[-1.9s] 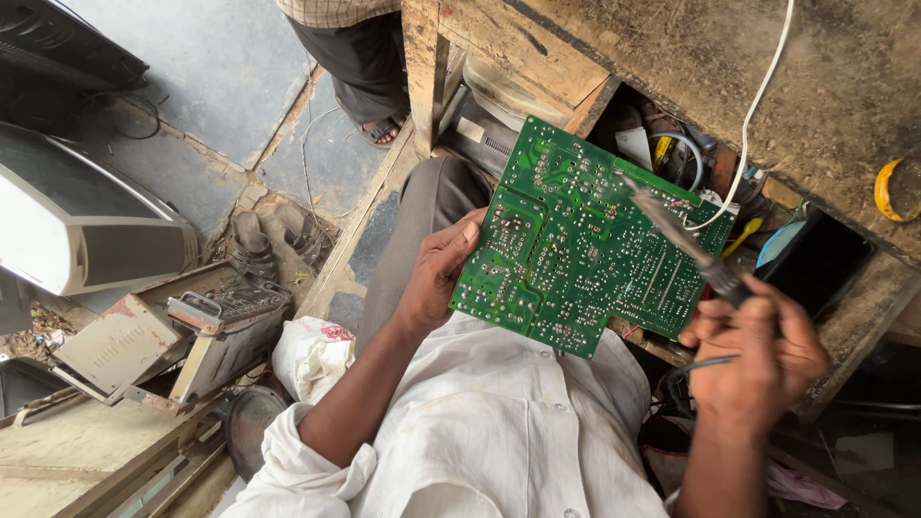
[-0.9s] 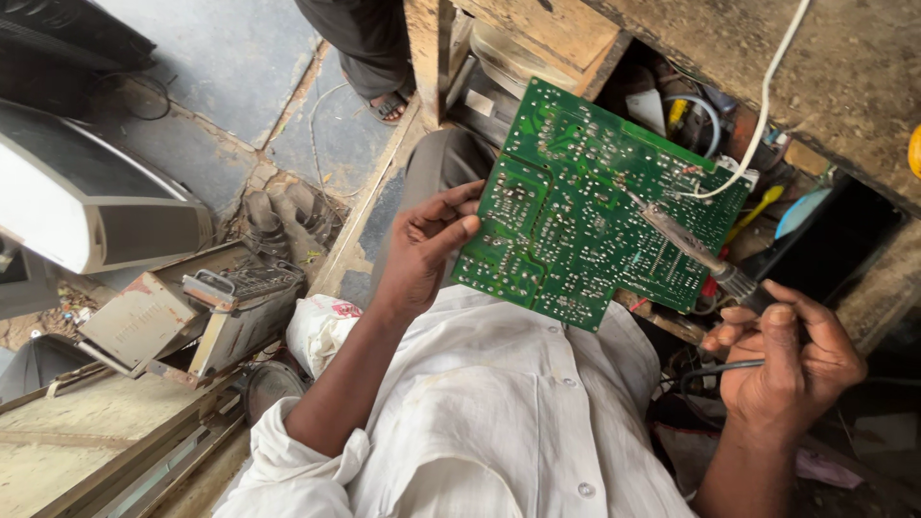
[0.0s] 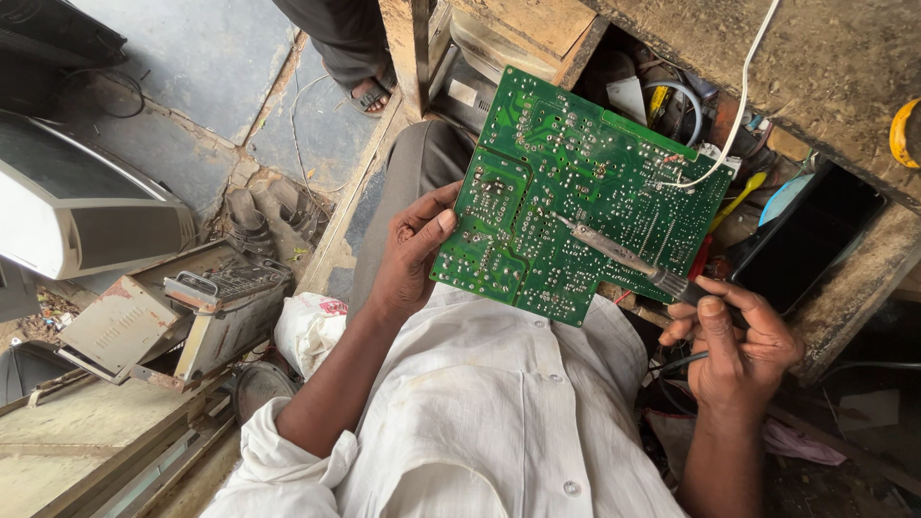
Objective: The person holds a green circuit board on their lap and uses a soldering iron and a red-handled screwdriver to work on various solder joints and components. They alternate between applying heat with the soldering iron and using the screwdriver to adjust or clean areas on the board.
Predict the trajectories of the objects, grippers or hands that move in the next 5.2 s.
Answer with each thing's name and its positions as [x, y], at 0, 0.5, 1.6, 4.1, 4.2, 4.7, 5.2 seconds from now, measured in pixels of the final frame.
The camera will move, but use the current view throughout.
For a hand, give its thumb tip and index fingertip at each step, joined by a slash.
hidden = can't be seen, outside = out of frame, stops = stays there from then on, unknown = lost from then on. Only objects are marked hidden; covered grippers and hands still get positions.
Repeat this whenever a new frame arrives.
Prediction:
green circuit board with white wire: [571, 197] [573, 197] [573, 195] [557, 211] [557, 211] [557, 211] [541, 211]
soldering iron with black handle: [666, 281] [664, 280] [705, 277] [660, 299] [666, 303] [682, 308] [690, 302]
right hand: [708, 298]/[700, 288] [706, 300]/[702, 283] [754, 305]/[740, 296] [706, 325]/[698, 318] [716, 327]/[706, 321] [732, 334]/[718, 327] [739, 328]/[725, 322]

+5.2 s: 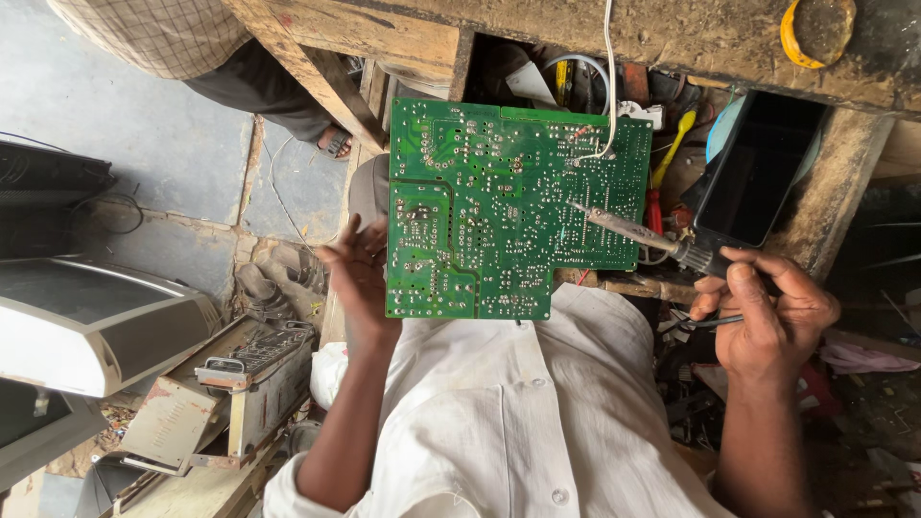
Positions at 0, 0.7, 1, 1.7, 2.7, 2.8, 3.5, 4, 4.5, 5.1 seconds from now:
left hand: [322, 250]/[363, 214] [379, 228]/[393, 210] [382, 227]/[399, 210] [385, 223]/[402, 210] [389, 224]/[403, 209] stops

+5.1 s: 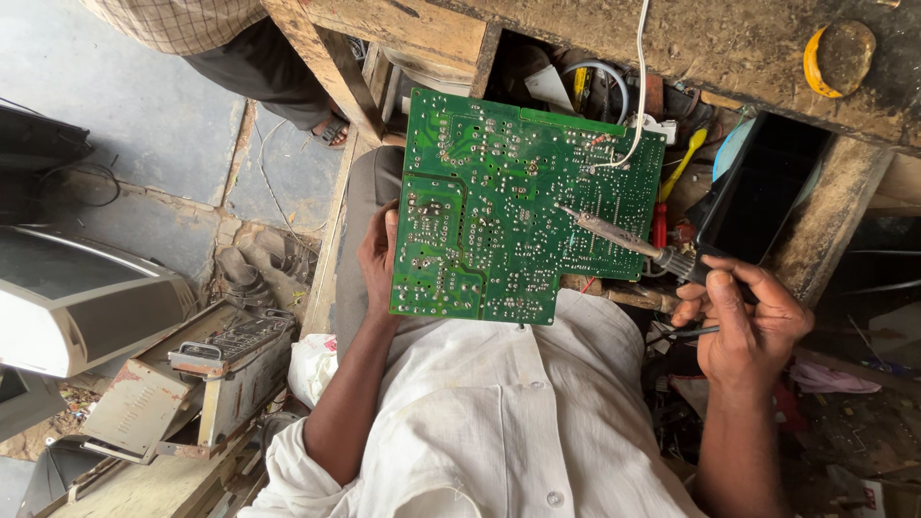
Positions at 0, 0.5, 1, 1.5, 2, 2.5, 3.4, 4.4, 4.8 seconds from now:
green circuit board with white wire: [522, 203] [504, 211] [493, 217] [484, 219] [503, 209] [516, 207] stops
soldering iron with black handle: [666, 259] [652, 256] [824, 214] outside [854, 243] [691, 270] [669, 261] stops
left hand: [391, 214]/[404, 202] [403, 227]/[396, 205] [398, 224]/[396, 205] [405, 230]/[395, 203] [407, 226]/[402, 200] [404, 220]/[405, 202] stops
right hand: [718, 273]/[705, 268] [701, 275]/[695, 256] [857, 273]/[863, 253] outside [909, 280]/[899, 271] [747, 292]/[735, 280] [720, 284]/[713, 268] stops

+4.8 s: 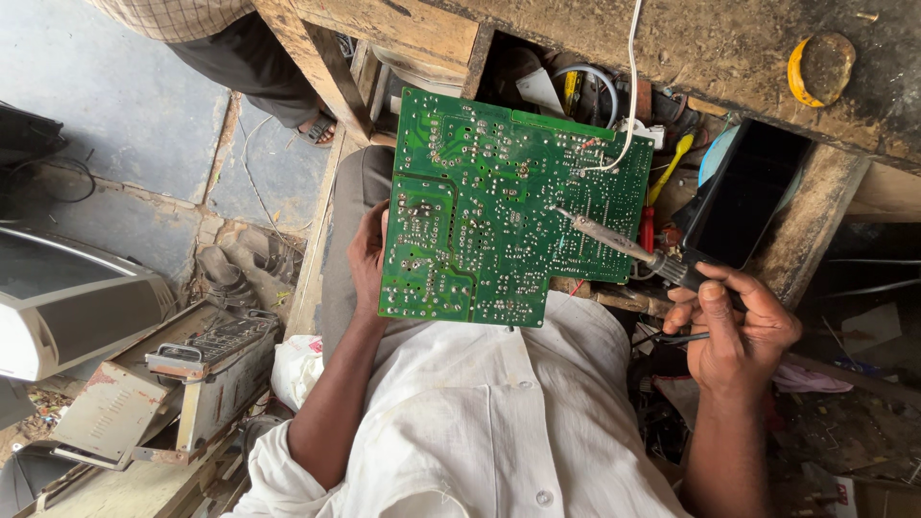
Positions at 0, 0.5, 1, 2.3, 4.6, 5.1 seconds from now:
green circuit board with white wire: [511, 206] [510, 205] [511, 205] [511, 205] [488, 214] [452, 218]
soldering iron with black handle: [658, 262] [652, 261] [654, 261] [651, 258] hidden outside
left hand: [389, 215]/[395, 201] [393, 215]/[396, 201] [392, 214]/[396, 201] [392, 214]/[397, 200] [381, 231]/[388, 213] [367, 233]/[378, 221]

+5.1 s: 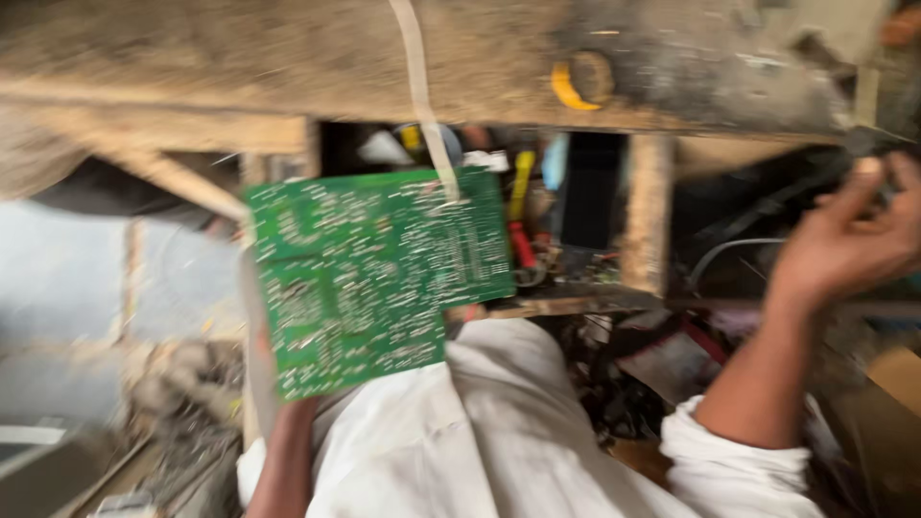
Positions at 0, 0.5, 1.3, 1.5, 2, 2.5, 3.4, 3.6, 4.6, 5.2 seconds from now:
green circuit board with white wire: [377, 275] [394, 265] [393, 267] [395, 264] [395, 260] [397, 266] [379, 267] [379, 271] [396, 238] [377, 279]
soldering iron with black handle: [863, 141] hidden hidden hidden hidden hidden [825, 93] stops
left hand: [296, 316]/[304, 300] [239, 318]/[258, 302] [430, 229]/[427, 206] [423, 229]/[423, 204] [412, 233]/[417, 215] [407, 238]/[408, 211] [346, 294]/[242, 243] [230, 307]/[175, 273] [300, 267]/[294, 267] [274, 289]/[271, 279]
right hand: [868, 175]/[884, 167] [774, 168]/[767, 174] [505, 240]/[515, 216] [497, 241]/[507, 218] [492, 246]/[502, 225] [502, 244]/[514, 220] [495, 270]/[560, 224] [502, 269]/[543, 224] [473, 285]/[515, 244] [489, 274]/[515, 239]

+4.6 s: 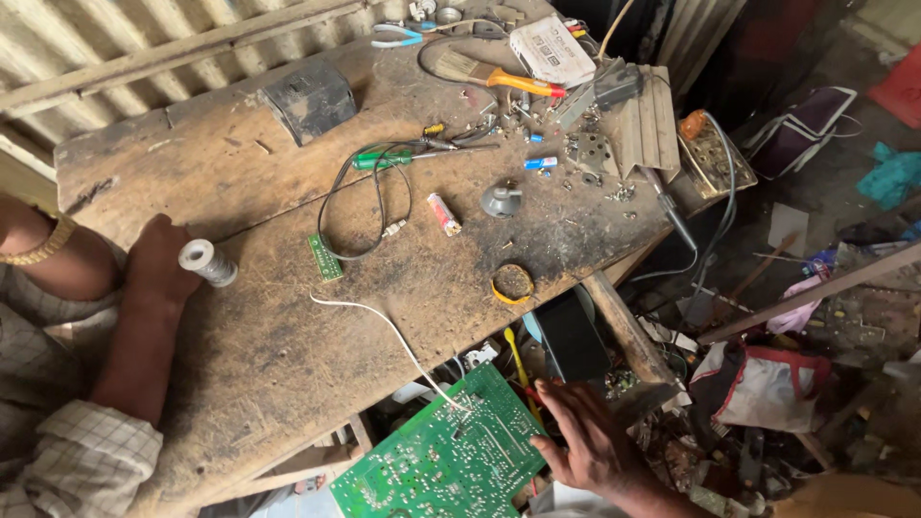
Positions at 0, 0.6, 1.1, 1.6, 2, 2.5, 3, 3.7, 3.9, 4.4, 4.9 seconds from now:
green circuit board with white wire: [449, 463] [452, 488] [447, 496] stops
small blue electronic component: [535, 138] hidden hidden hidden [538, 124] [519, 253] [526, 238] [557, 239] [534, 354] [514, 433] outside
left hand: [386, 487]/[380, 488] outside/[367, 515] outside outside outside outside outside outside outside outside outside
right hand: [533, 438]/[545, 384] [539, 424]/[541, 384] [563, 367]/[565, 345] unknown

